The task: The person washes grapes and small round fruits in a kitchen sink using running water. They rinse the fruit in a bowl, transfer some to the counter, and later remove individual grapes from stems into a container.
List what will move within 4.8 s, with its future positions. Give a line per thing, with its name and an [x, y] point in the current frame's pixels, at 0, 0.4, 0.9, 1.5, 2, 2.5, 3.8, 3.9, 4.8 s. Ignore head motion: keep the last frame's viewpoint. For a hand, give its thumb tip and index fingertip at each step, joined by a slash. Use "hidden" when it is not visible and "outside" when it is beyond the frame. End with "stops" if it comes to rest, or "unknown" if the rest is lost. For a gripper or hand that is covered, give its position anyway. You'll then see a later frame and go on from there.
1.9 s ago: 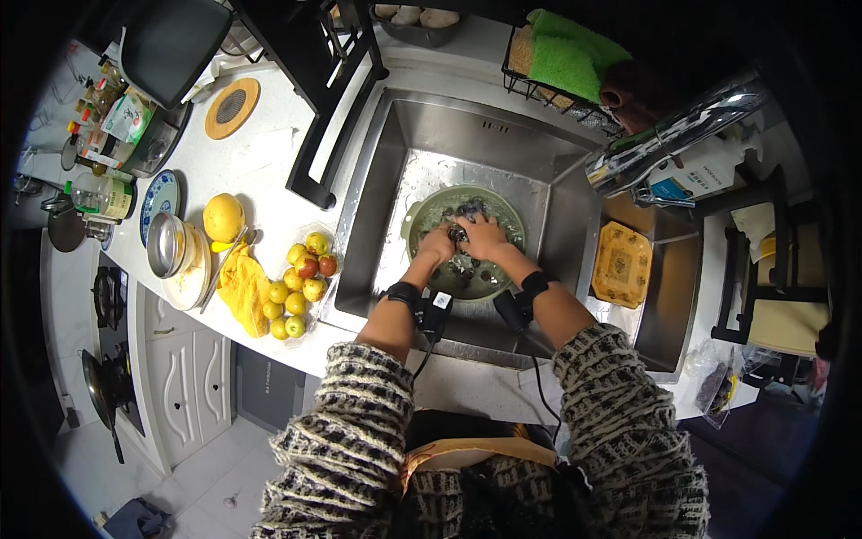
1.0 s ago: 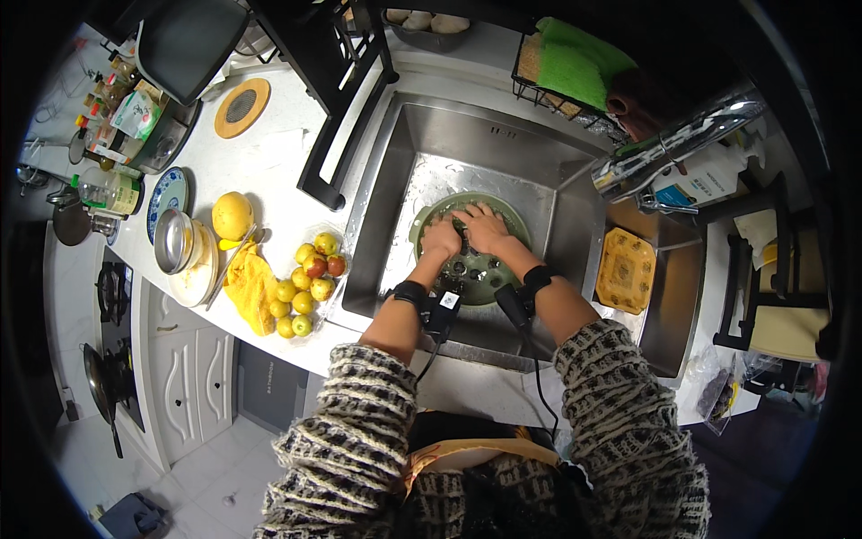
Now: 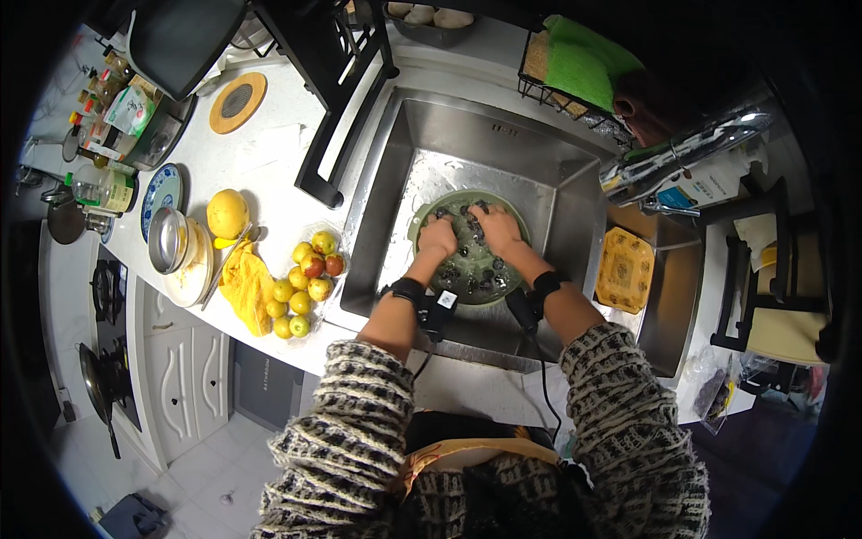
bunch of dark grapes: [466, 232] [475, 272] [485, 220] [453, 209] [293, 286] [300, 290] stops
left hand: [448, 237]/[451, 222] [469, 246]/[467, 252] [479, 216]/[477, 226] [438, 202]/[443, 206] [282, 252]/[293, 259] [280, 293]/[287, 284] [439, 253]/[448, 244] [450, 251]/[453, 241] [449, 274]/[451, 269]
right hand: [487, 228]/[473, 209] [471, 263]/[474, 248] [488, 223]/[493, 217] [453, 212]/[456, 201] [296, 260]/[294, 249] [324, 282]/[310, 267] [498, 232]/[488, 225] [481, 237]/[470, 223] [487, 269]/[485, 263]

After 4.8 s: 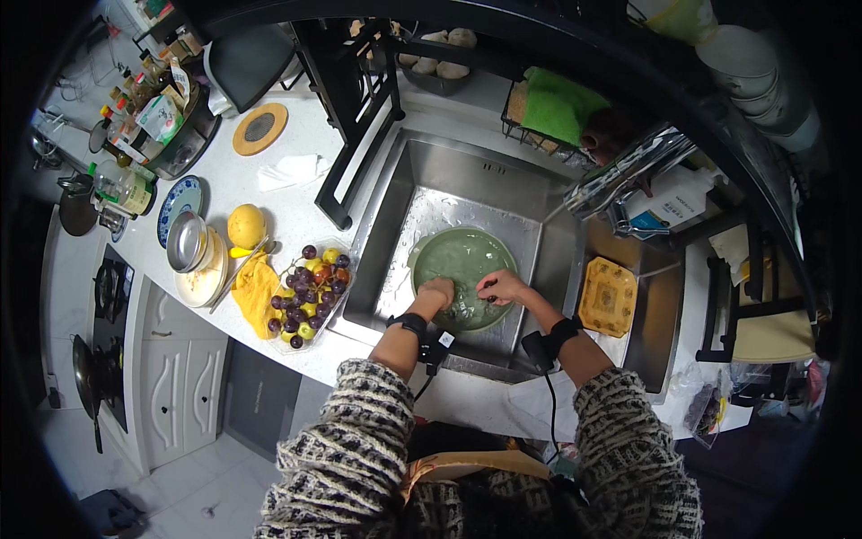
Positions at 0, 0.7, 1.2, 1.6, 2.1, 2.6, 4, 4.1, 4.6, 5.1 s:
green plastic basin: [463, 278] [463, 278] [463, 278] [463, 278] [463, 278] [464, 277] [478, 276] stops
handful of loose dark grapes: [485, 291] [517, 282] [485, 268] [445, 272] [419, 277] [402, 281] [456, 259] [463, 258] [438, 258] [448, 259]
left hand: [442, 302]/[445, 298] [477, 317]/[478, 314] [472, 259]/[485, 262] [443, 248]/[453, 253] [413, 250]/[425, 255] [396, 257]/[405, 261] [425, 236]/[439, 243] [444, 234]/[456, 242] [430, 296]/[435, 294] [438, 299]/[441, 296]
right hand: [477, 296]/[476, 291] [510, 269]/[506, 267] [498, 265]/[495, 251] [480, 254]/[468, 245] [482, 289]/[479, 287] [510, 277]/[519, 281] [534, 251]/[543, 251] [531, 259]/[541, 262] [537, 256]/[546, 266] [629, 224]/[653, 222]

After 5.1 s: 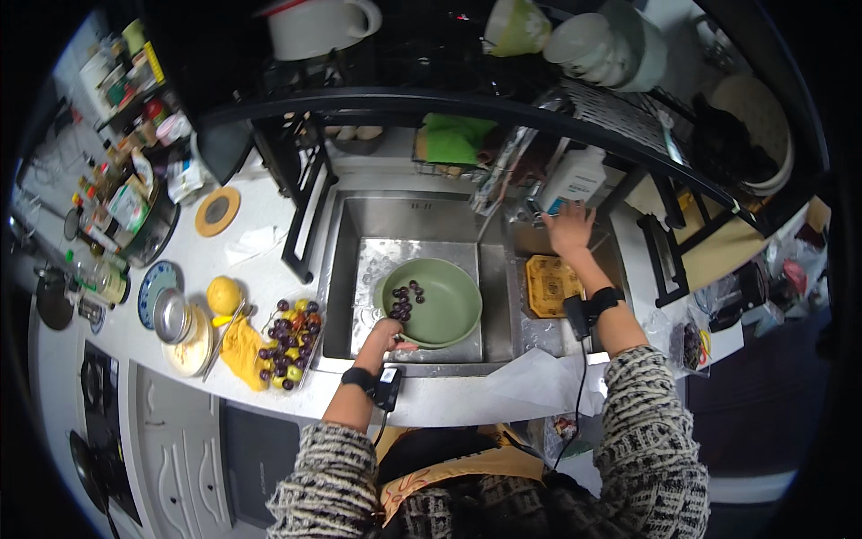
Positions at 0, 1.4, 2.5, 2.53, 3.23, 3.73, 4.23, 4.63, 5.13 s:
clear plastic tray: [290, 344] [295, 342] [410, 316] [411, 316] [395, 274] [430, 277] [449, 264] [425, 266] [405, 271]
bunch of dark grapes: [290, 342] [291, 339] [426, 298] [427, 298] [435, 303] stops
left hand: [403, 331]/[405, 330] [281, 388]/[276, 385] [389, 304]/[389, 305] [391, 301]/[389, 303] [385, 275]/[368, 264] [403, 302]/[403, 294] [419, 276]/[430, 262] [405, 286]/[408, 282] [390, 291]/[386, 276]
right hand: [545, 214]/[568, 206] [425, 279]/[417, 281] [427, 297]/[423, 311] [429, 297]/[424, 312] [432, 279]/[427, 285] [437, 254]/[425, 254] [449, 242]/[437, 243] [442, 241]/[429, 235] [451, 269]/[444, 270]

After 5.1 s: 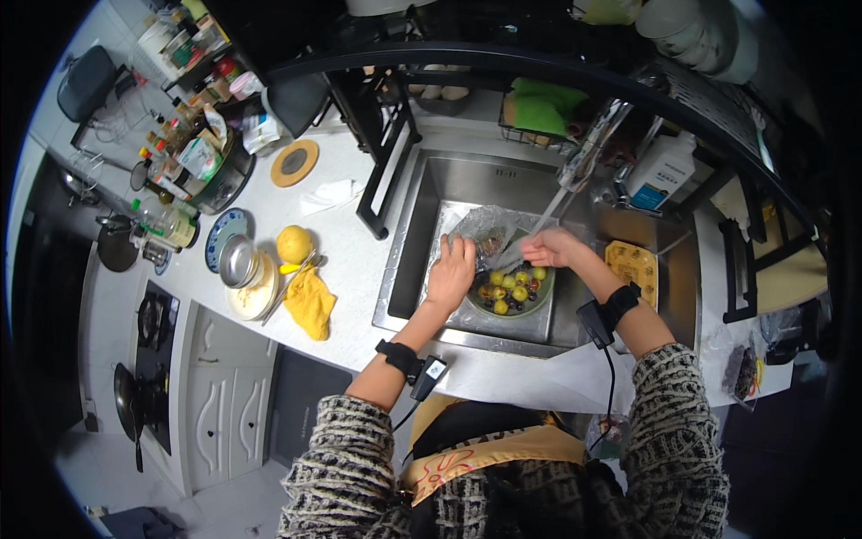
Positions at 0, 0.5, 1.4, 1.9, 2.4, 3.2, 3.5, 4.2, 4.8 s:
clear plastic tray: [482, 239] [390, 272] [377, 282] stops
left hand: [464, 257]/[462, 241] [359, 305]/[357, 290] [468, 288]/[471, 285] [493, 285]/[491, 291] [506, 241]/[521, 267] [510, 242]/[513, 263] [510, 247]/[520, 275] [501, 249]/[507, 265] [503, 252]/[502, 268]
right hand: [529, 242]/[522, 242] [510, 256]/[506, 261] [500, 294]/[491, 283] [501, 270]/[499, 272] [519, 240]/[509, 253] [516, 244]/[505, 248] [520, 251]/[513, 252] [515, 258]/[517, 256] [514, 261]/[519, 262]

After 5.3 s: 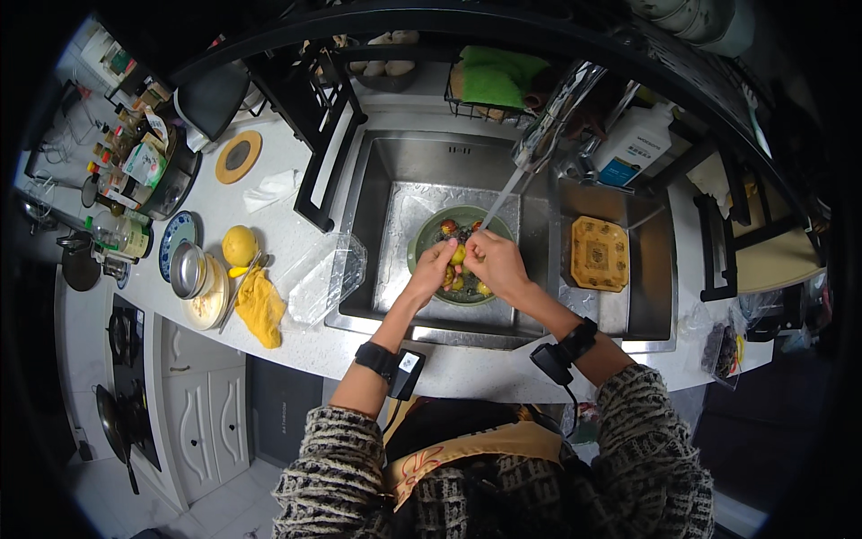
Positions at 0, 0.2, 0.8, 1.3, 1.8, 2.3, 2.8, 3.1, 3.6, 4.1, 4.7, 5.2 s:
handful of yellow-green round fruits: [455, 259] [452, 261] [443, 264] [461, 269] [465, 272] [458, 262] [474, 277] [476, 264] [478, 242] [471, 238] [344, 255] [324, 277]
left hand: [453, 239]/[460, 259] [448, 239]/[460, 260] [435, 241]/[450, 255] [463, 256]/[468, 271] [453, 279]/[449, 276] [447, 239]/[461, 255] [470, 293]/[471, 289] [469, 285]/[465, 277] [456, 233]/[466, 237] [467, 217]/[474, 233] [362, 252]/[339, 251] [346, 255]/[327, 249]
right hand: [471, 253]/[475, 250] [473, 251]/[475, 246] [512, 219]/[510, 220] [464, 265]/[460, 252] [481, 260]/[481, 253] [461, 248]/[456, 250] [475, 262]/[474, 256] [480, 262]/[478, 252] [484, 216]/[479, 224] [478, 220]/[466, 226] [494, 239]/[485, 246] [543, 211]/[531, 218]

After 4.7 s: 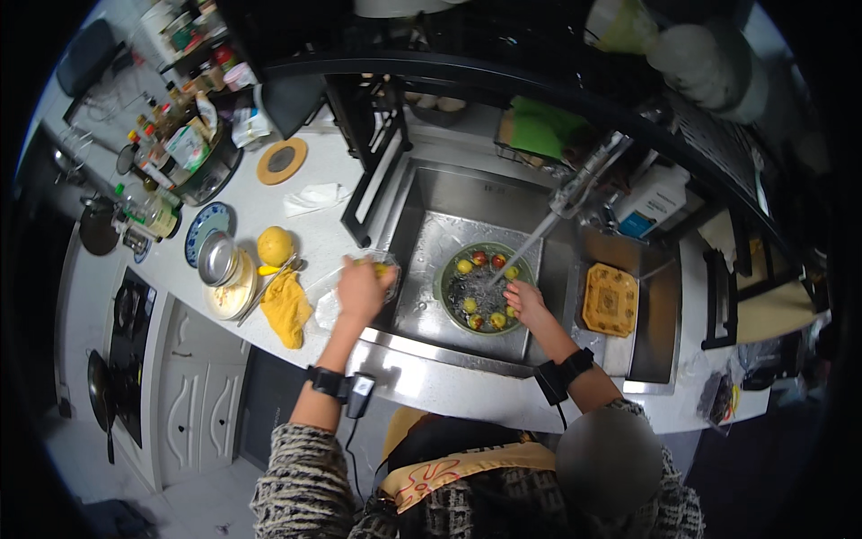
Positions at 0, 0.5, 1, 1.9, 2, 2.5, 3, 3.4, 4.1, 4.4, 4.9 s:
handful of yellow-green round fruits: [380, 271] [356, 289] [334, 305] stops
handful of yellow-red round fruits: hidden hidden hidden hidden [475, 282] [490, 287] [481, 294] [491, 285] [513, 278] [503, 290] [488, 274]
chrome faucet lever: [609, 220] [609, 220] [623, 233] [626, 226] stops
left hand: [396, 271]/[373, 266] [380, 271]/[363, 263] [461, 284]/[452, 284] [466, 287]/[462, 289] [469, 275]/[467, 285] [483, 256]/[492, 282] [484, 260]/[493, 288] [455, 213]/[446, 222] [457, 237]/[446, 237] [475, 277]/[463, 278] [474, 277]/[474, 277]
right hand: [515, 276]/[505, 282] [564, 255]/[552, 260] [640, 226]/[629, 232] [484, 281]/[486, 275] [483, 272]/[483, 275] [499, 264]/[487, 263] [493, 264]/[483, 270] [487, 266]/[485, 266] [520, 262]/[505, 270] [500, 277]/[499, 280] [486, 273]/[489, 264]

